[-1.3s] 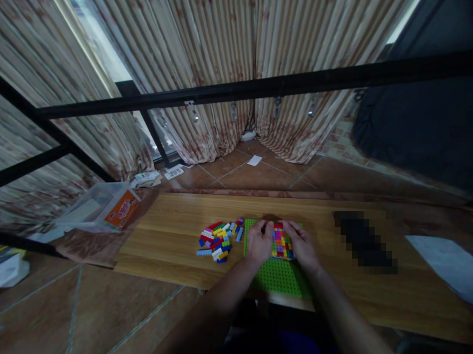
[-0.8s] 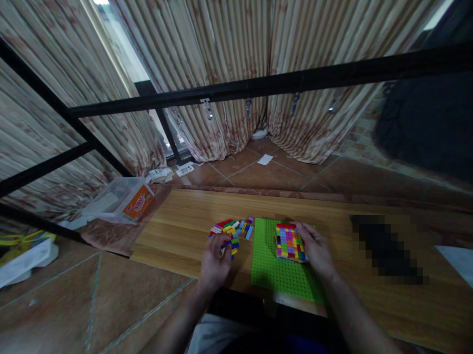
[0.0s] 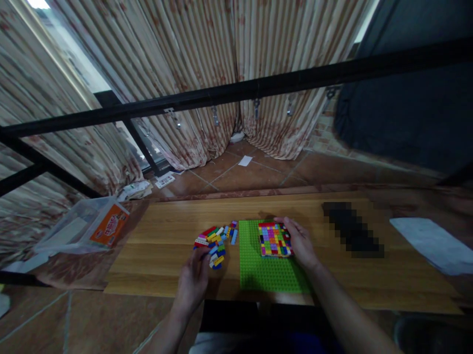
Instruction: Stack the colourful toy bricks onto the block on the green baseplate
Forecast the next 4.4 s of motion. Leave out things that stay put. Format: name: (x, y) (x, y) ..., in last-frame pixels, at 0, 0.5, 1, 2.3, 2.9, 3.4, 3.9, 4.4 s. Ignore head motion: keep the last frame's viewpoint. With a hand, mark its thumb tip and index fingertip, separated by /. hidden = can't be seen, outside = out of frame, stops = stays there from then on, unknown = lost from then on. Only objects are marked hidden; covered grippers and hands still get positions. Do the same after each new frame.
left hand: (209, 256)/(212, 251) (275, 229)/(278, 228) (276, 225)/(278, 226) (273, 225)/(275, 224) (271, 221)/(273, 223) (273, 223)/(274, 225) stops

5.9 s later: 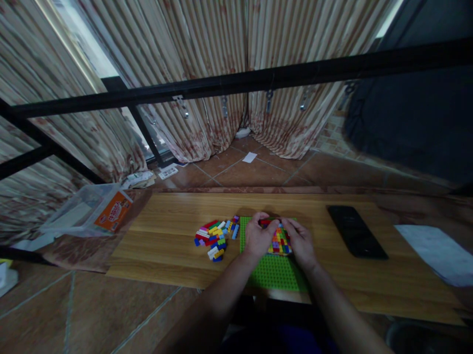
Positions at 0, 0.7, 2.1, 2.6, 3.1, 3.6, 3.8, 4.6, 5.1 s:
yellow toy brick: hidden hidden hidden hidden hidden hidden hidden (276, 214) (285, 220)
left hand: (277, 222)/(271, 218) (276, 221)/(272, 216) (263, 224)/(271, 223) (248, 216)/(252, 213) (205, 240)/(208, 239) (219, 256)/(222, 253) (218, 252)/(223, 250) (274, 215)/(278, 213) (284, 219)/(289, 220)
right hand: (283, 220)/(278, 219) (283, 221)/(277, 219) (289, 226)/(279, 222) (294, 223)/(284, 216) (293, 223)/(285, 217) (292, 223)/(285, 218) stops

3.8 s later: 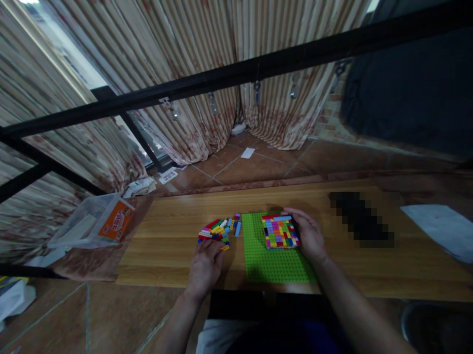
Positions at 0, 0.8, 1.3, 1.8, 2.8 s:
yellow toy brick: hidden (276, 208) (286, 213) stops
left hand: (222, 251)/(227, 249) (274, 210)/(278, 207) (284, 212)/(290, 212) (281, 211)/(285, 216) (279, 213)/(284, 216)

